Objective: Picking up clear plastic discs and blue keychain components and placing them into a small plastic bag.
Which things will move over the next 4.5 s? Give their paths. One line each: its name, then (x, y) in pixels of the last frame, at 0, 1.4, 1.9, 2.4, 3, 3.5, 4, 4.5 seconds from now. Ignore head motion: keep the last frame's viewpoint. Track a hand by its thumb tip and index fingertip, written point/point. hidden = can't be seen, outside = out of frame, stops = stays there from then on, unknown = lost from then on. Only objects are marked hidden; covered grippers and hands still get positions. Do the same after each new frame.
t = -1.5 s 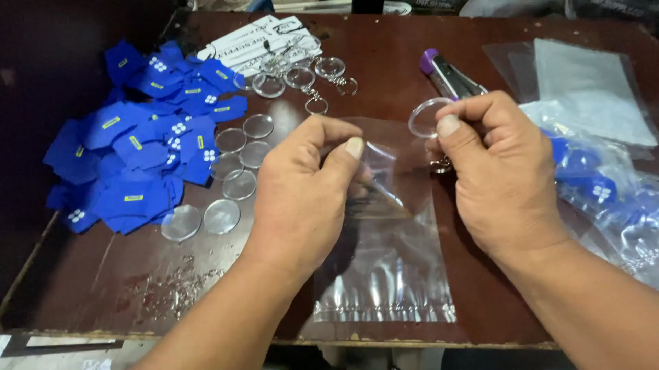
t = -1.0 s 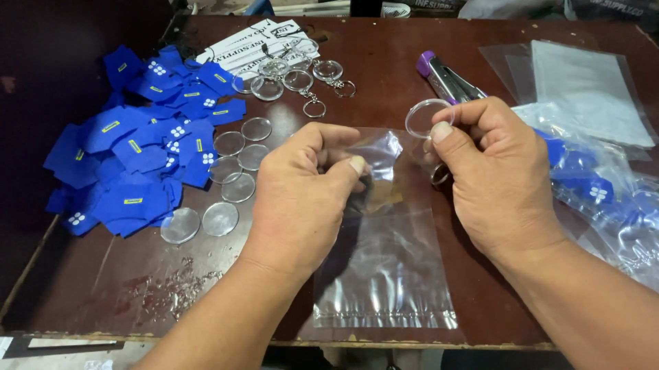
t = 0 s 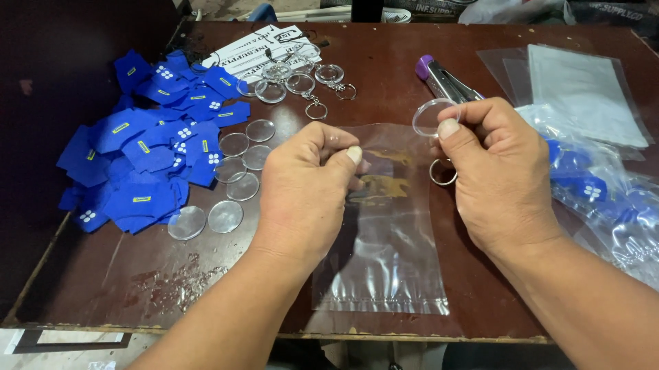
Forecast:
clear round keychain with metal ring: (435, 118) (400, 133) (413, 119) (413, 121) (409, 125) (397, 135) (402, 131) (396, 136)
left hand: (354, 154)/(360, 153) (359, 160)/(364, 166) stops
right hand: (446, 126)/(440, 123) (412, 134)/(407, 138) (424, 122)/(419, 122) (423, 122)/(420, 120) (419, 124)/(415, 123) (410, 138)/(404, 135) (413, 133)/(409, 134) (408, 138)/(402, 142)

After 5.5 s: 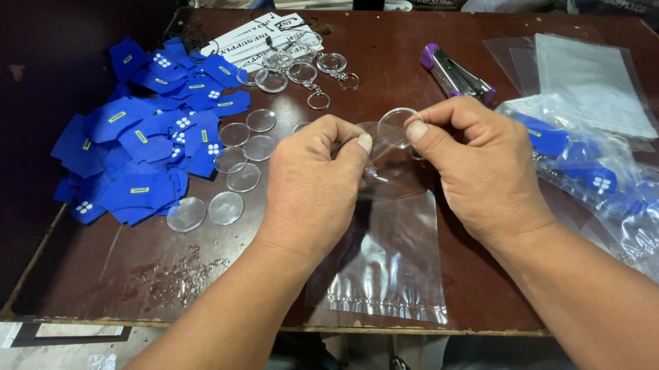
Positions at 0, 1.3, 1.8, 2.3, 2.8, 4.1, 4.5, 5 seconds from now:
clear round keychain with metal ring: (399, 127) (429, 106) (412, 116) (409, 120) (419, 112) (401, 129) (408, 123) (399, 133)
left hand: (361, 142)/(369, 158) (363, 139)/(366, 154) (366, 154)/(369, 155) stops
right hand: (412, 125)/(409, 133) (447, 101)/(434, 115) (427, 110)/(421, 113) (422, 113)/(419, 117) (434, 104)/(428, 107) (413, 119)/(410, 125) (419, 114)/(418, 128) (412, 123)/(410, 134)

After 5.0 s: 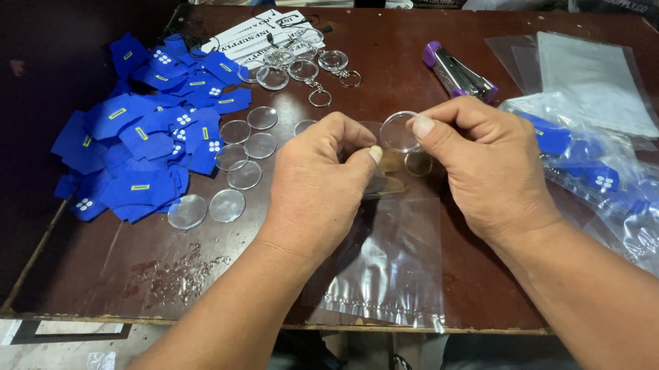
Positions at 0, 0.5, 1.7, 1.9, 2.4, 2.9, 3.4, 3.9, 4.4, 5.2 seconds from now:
clear round keychain with metal ring: (402, 132) (397, 141) (455, 92) (450, 81) (421, 98) (405, 139) (415, 161) (452, 114) (440, 69) (411, 107)
small clear plastic bag: (381, 225) (380, 225) (383, 219) (385, 219) (383, 217) (383, 216) (389, 213) (383, 215) stops
left hand: (371, 152)/(375, 153) (372, 150)/(373, 152) (364, 146)/(370, 142) (359, 138)/(368, 148) (365, 144)/(366, 153) stops
right hand: (415, 121)/(413, 132) (409, 127)/(406, 139) (472, 87)/(462, 95) (462, 87)/(457, 85) (430, 99)/(426, 97) (416, 135)/(406, 132) (415, 157)/(407, 137) (452, 90)/(449, 92) (444, 80)/(448, 71) (424, 96)/(426, 106)

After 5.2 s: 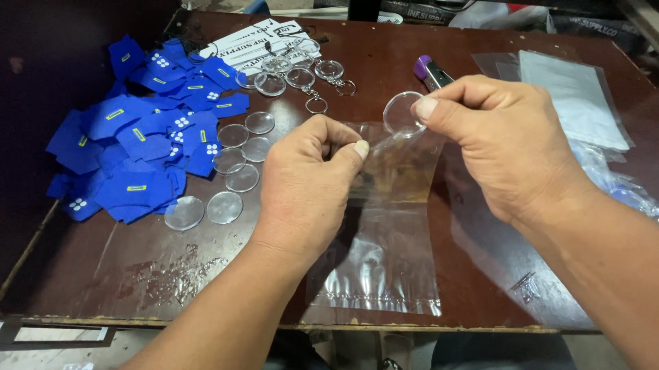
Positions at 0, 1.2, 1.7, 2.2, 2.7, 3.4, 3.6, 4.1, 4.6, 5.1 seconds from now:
clear round keychain with metal ring: (406, 115) (403, 130) (407, 131) (398, 148) (406, 158) (408, 202) (408, 203) (422, 208) (422, 201) (427, 203)
left hand: (359, 148)/(362, 156) (357, 147)/(361, 155) (356, 145)/(361, 155) (358, 144)/(362, 156) (357, 142)/(363, 152) (349, 136)/(355, 147) (350, 138)/(355, 149) (349, 140)/(355, 151) (345, 131)/(355, 152) (356, 145)/(360, 144)
right hand: (418, 106)/(419, 115) (416, 117)/(408, 128) (422, 116)/(413, 132) (405, 131)/(401, 147) (405, 140)/(396, 142) (411, 193)/(403, 154) (413, 198)/(418, 186) (430, 193)/(432, 197) (434, 193)/(415, 173) (437, 205)/(442, 199)

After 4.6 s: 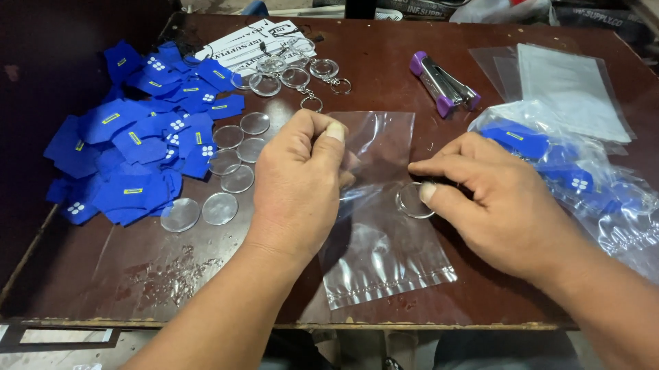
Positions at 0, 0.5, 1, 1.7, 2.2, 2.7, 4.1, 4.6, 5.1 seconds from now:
clear round keychain with metal ring: (416, 199) (422, 201) (442, 92) (394, 106) (392, 129) (379, 146) (371, 165) (367, 166) (354, 176)
left hand: (336, 130)/(346, 151) (348, 144)/(352, 143) (350, 148)/(350, 148) (350, 146)/(350, 145) (348, 144)/(348, 144) (346, 139)/(349, 141) (362, 153)/(358, 138) (358, 151)/(354, 134) (354, 151)/(353, 140)
right hand: (427, 191)/(409, 171) (431, 203)/(436, 196) (452, 90)/(462, 90) (406, 103)/(407, 100) (404, 114)/(393, 110) (390, 128)/(370, 118) (390, 115)/(385, 109) (392, 133)/(384, 117) (378, 174)/(364, 133)

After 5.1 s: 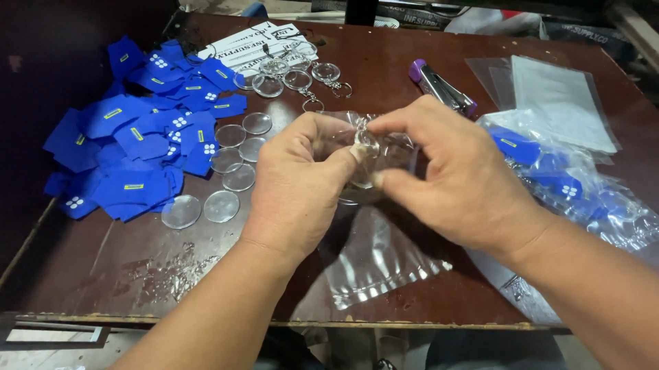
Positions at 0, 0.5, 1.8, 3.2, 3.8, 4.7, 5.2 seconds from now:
clear round keychain with metal ring: (358, 177) (372, 170) (368, 165) (383, 188) (396, 187) (373, 209) (389, 194)
small clear plastic bag: (377, 210) (375, 210) (372, 205) (371, 216) (382, 180) (390, 137) (420, 146)
left hand: (359, 152)/(357, 142) (367, 155)/(365, 146) (348, 136)/(353, 142) (358, 148)/(362, 150) (375, 118)/(380, 125) (371, 143)/(374, 146) (343, 161)/(344, 164)
right hand: (382, 175)/(370, 134) (405, 94)/(396, 105) (413, 116)/(402, 99) (388, 148)/(380, 157) (450, 65)/(420, 68) (458, 81)/(443, 63) (456, 133)/(438, 133)

